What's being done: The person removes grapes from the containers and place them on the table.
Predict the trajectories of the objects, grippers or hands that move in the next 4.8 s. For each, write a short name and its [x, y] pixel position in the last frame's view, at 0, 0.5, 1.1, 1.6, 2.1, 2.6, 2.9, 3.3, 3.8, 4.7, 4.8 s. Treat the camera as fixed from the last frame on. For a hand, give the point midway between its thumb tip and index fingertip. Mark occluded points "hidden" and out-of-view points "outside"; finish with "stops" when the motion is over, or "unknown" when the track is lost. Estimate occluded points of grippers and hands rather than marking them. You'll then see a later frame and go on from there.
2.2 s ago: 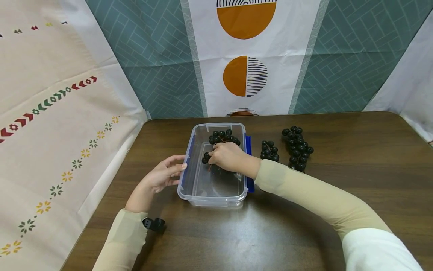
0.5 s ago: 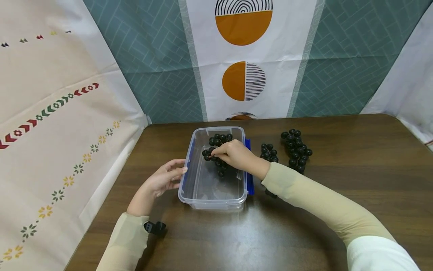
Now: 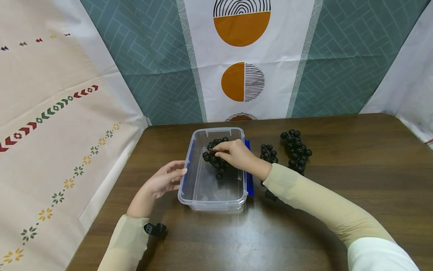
bunch of black grapes: [219, 157] [218, 162] [219, 162] [221, 161] [220, 162] [219, 160] [219, 159] [219, 157] [222, 154] [230, 143] [231, 143]
right hand: [212, 153] [212, 155] [214, 150] [215, 145] [213, 143] [214, 141] [214, 138] [215, 135] [217, 131] [230, 118] [231, 117]

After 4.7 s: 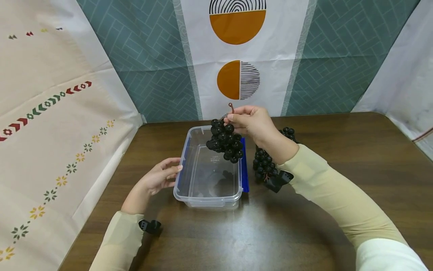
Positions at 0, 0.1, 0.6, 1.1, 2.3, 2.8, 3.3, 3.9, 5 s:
bunch of black grapes: [225, 140] [226, 140] [231, 138] [240, 137] [265, 139] [283, 139] [300, 140] [317, 136] [333, 132]
right hand: [226, 116] [227, 115] [231, 112] [241, 110] [270, 111] [288, 115] [306, 112] [329, 107] [344, 107]

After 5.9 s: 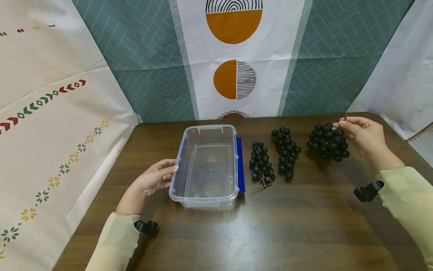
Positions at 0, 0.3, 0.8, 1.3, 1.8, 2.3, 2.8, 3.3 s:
bunch of black grapes: [328, 142] [327, 144] [325, 151] [323, 157] [323, 161] [322, 164] [323, 166] [323, 168]
right hand: [338, 120] [335, 124] [331, 132] [330, 141] [330, 147] [330, 153] [329, 158] [328, 166]

